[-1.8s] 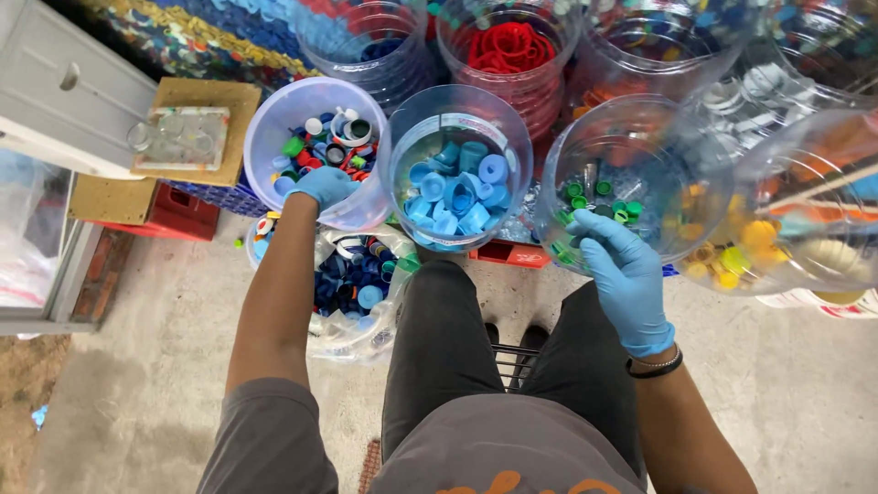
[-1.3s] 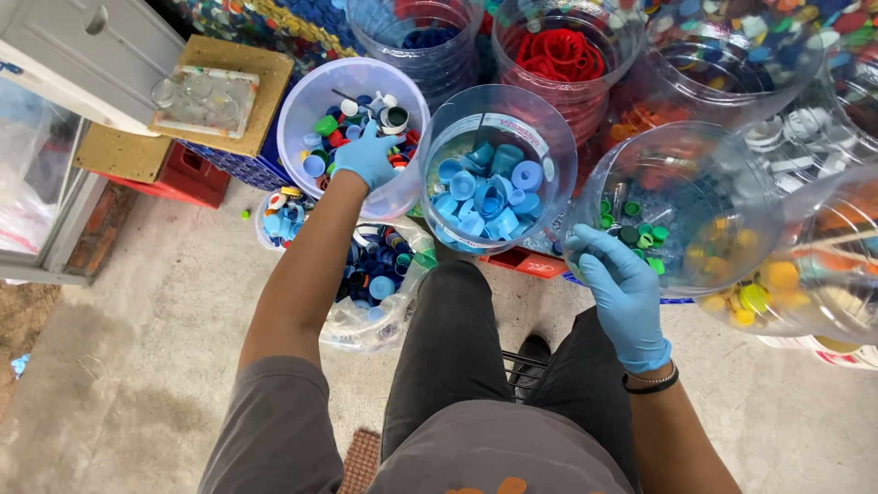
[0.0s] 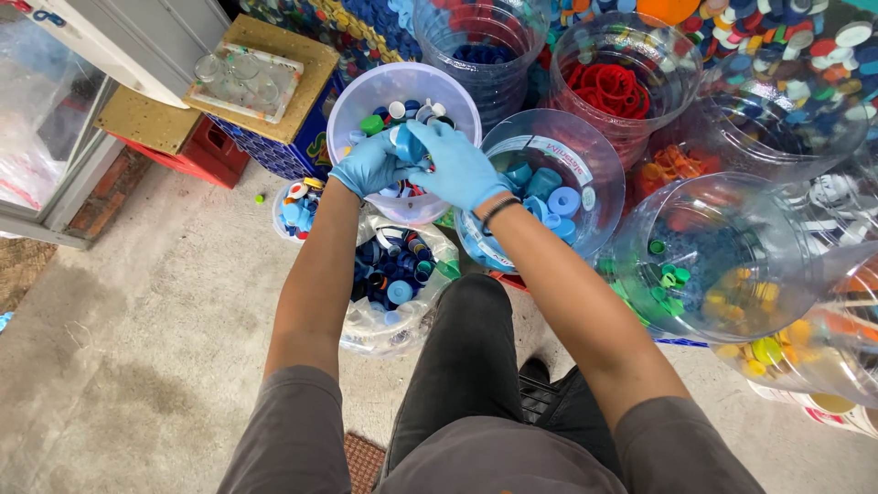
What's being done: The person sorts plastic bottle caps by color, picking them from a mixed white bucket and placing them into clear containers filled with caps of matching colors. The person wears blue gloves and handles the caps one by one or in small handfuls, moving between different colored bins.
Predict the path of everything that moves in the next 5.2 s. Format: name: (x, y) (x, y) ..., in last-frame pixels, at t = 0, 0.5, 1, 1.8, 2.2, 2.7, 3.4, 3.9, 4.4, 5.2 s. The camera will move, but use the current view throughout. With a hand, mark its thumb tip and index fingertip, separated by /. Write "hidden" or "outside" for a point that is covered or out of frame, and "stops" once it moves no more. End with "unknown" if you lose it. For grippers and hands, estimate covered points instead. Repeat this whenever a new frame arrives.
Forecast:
white cap: hidden (400, 135) (399, 141) (468, 152) (644, 187) hidden hidden hidden hidden hidden
orange-red cap: hidden (402, 153) (407, 140) (448, 144) (436, 153) (401, 164) (370, 149) (440, 180) (463, 186) (795, 127)
small dark cap: hidden hidden hidden (463, 137) (448, 143) (411, 152) hidden hidden hidden hidden
left hand: (419, 146)/(419, 134) (383, 104)/(416, 112) (394, 118)/(410, 122) (446, 125)/(464, 119) (431, 132)/(444, 127) (400, 146)/(405, 140) (386, 151)/(386, 145) (423, 151)/(449, 151) (432, 144)/(472, 146) (373, 229)/(381, 232)
right hand: (406, 173)/(402, 120) (423, 155)/(402, 110) (531, 195)/(526, 151) (466, 154)/(467, 142) (640, 185)/(640, 174) outside (802, 197)/(793, 172) (463, 211)/(460, 168) (463, 192)/(459, 165) (800, 135)/(806, 114)

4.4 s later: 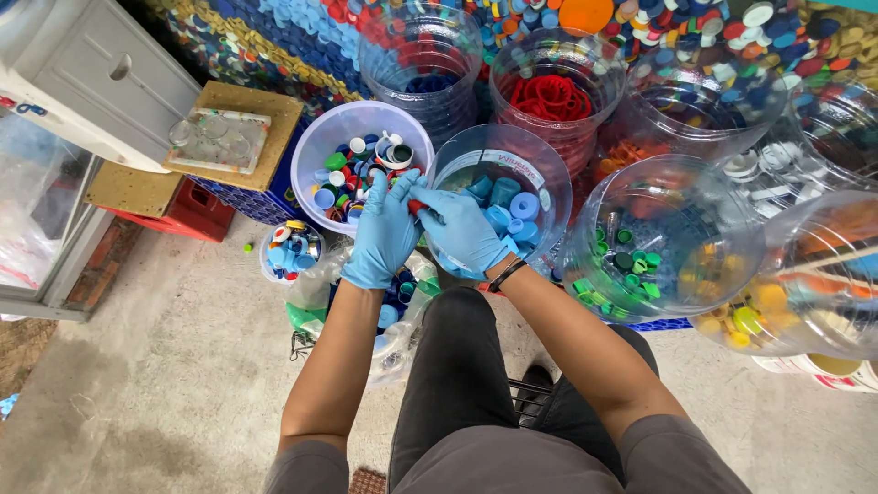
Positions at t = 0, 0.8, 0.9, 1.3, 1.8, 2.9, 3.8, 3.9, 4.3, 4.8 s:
orange-red cap: (416, 206) (705, 109) (726, 99) (751, 80) hidden hidden hidden hidden hidden hidden
navy and white lid: (399, 154) (399, 154) (399, 154) (399, 154) (399, 154) (383, 153) (422, 164) (457, 191) (582, 219) outside
left hand: (379, 172)/(420, 169) (345, 259)/(353, 261) (343, 279)/(351, 285) (370, 326)/(362, 316) (347, 251)/(345, 261) (372, 146)/(371, 151) (412, 171)/(405, 153) (434, 199)/(431, 184) (546, 219)/(553, 195) (426, 217)/(421, 201)
right hand: (415, 212)/(408, 188) (710, 116)/(712, 96) (728, 104)/(731, 84) (759, 85)/(761, 66) (746, 90)/(741, 72) (578, 267)/(560, 249) (517, 255)/(524, 206) (513, 253)/(532, 194) (607, 221)/(608, 189) outside

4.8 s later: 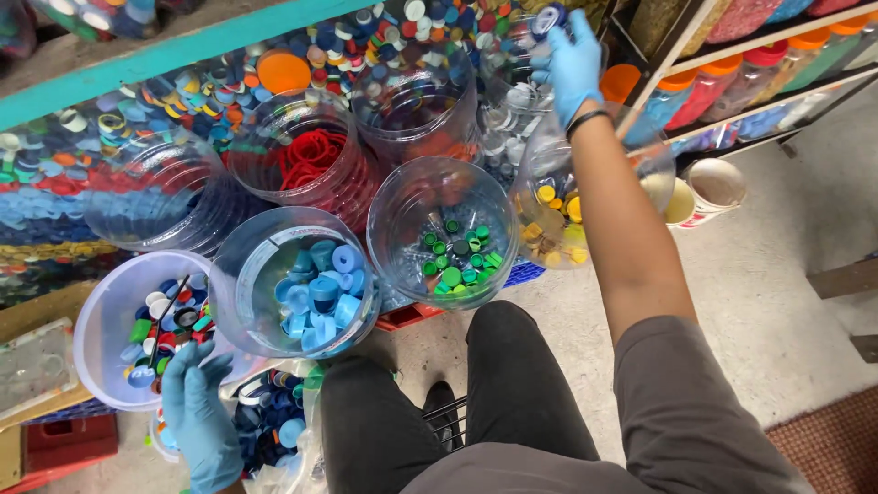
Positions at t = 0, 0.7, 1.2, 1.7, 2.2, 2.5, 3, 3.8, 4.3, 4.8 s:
mint green cap: hidden hidden (213, 301) (214, 329) (392, 285) hidden hidden hidden hidden hidden
small lime green cap: hidden hidden hidden hidden hidden hidden (207, 303) (204, 297) (320, 296) hidden
left hand: (192, 367)/(191, 347) (167, 360)/(163, 352) (213, 317)/(209, 315) (211, 327)/(220, 313) (306, 357)/(309, 333) (195, 370)/(187, 356) (190, 321)/(191, 303) (207, 303)/(206, 295) (324, 303)/(323, 285) (286, 299)/(287, 276)
right hand: (554, 28)/(575, 8) (372, 134)/(362, 109) (276, 330)/(252, 312) (308, 353)/(295, 310) (386, 295)/(378, 266) (438, 248)/(438, 215) (376, 324)/(361, 303) (366, 337)/(353, 313) (333, 335)/(322, 293) (447, 241)/(441, 214)

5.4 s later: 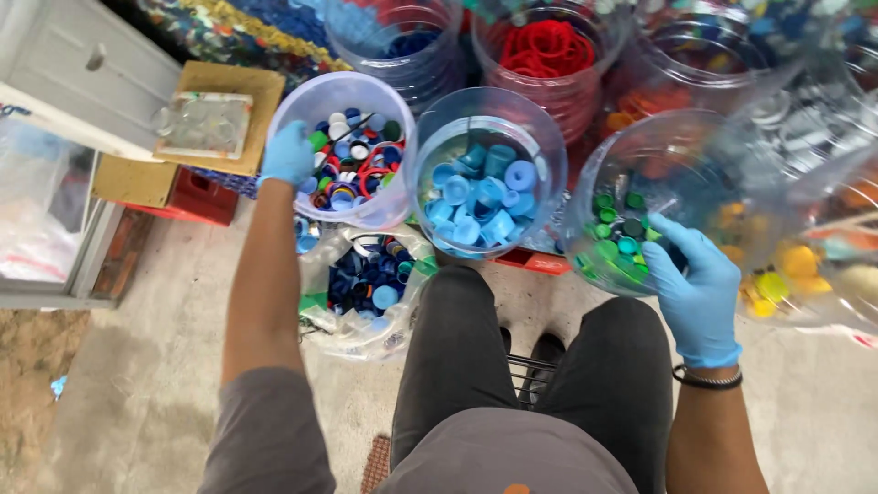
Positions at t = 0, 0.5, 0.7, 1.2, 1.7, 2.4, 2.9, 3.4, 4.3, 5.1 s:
large green cap: (318, 140) (333, 140) (338, 130) (573, 197) (693, 221) hidden hidden hidden hidden hidden
left hand: (307, 137)/(308, 127) (340, 144)/(325, 137) (347, 142)/(332, 127) (559, 220)/(593, 170) (646, 257)/(668, 197) (306, 180)/(315, 152) (328, 147)/(321, 145) (453, 189)/(443, 169) (348, 137)/(341, 134) (380, 146)/(389, 132)
right hand: (649, 245)/(652, 218) (627, 255)/(628, 228) (620, 255)/(621, 226) (578, 245)/(606, 191) (668, 236)/(700, 189) (635, 238)/(647, 199) (548, 242)/(552, 206) (429, 212)/(437, 172) (483, 229)/(480, 202) (476, 211)/(479, 185)

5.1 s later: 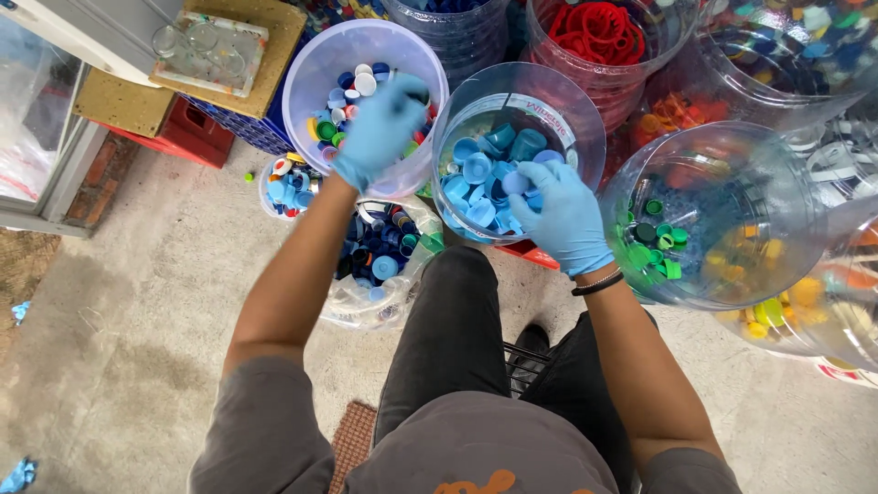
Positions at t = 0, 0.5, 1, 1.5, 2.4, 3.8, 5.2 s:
large light blue cap: hidden hidden (356, 107) (465, 170) hidden hidden hidden
left hand: (420, 109)/(432, 95) (376, 107)/(379, 103) (355, 92)/(366, 103) (481, 146)/(476, 154) (383, 125)/(383, 111) (367, 99)/(378, 74) (435, 149)/(452, 122)
right hand: (512, 195)/(518, 167) (534, 208)/(539, 173) (523, 203)/(528, 169) (449, 194)/(466, 125) (514, 204)/(518, 163) (503, 204)/(508, 163) outside

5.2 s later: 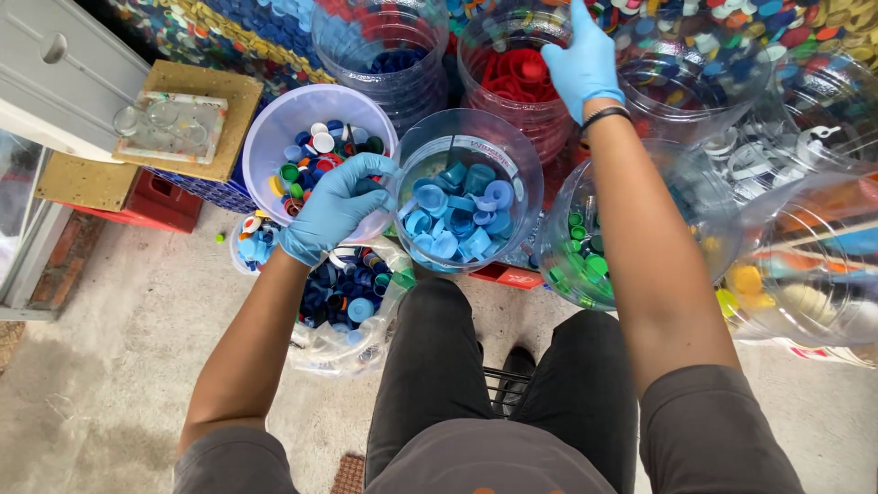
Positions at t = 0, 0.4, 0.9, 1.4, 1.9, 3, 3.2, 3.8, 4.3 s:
red plastic handle with ring: (347, 186) (347, 186) (347, 186) (347, 186) (340, 172) (357, 173) (364, 131) (508, 53) hidden
left hand: (387, 195)/(399, 169) (427, 202)/(432, 166) (381, 179)/(383, 159) (350, 194)/(350, 169) (327, 156)/(324, 152) (357, 186)/(343, 170) (331, 145)/(326, 122) (343, 186)/(351, 180) (349, 189)/(358, 185)
right hand: (552, 49)/outside (450, 198)/(434, 163) (466, 201)/(465, 193) (477, 220)/(477, 211) (492, 239)/(489, 233) (388, 209)/(380, 186) (405, 158)/(407, 145) (545, 63)/(559, 26) (523, 148)/(520, 119)

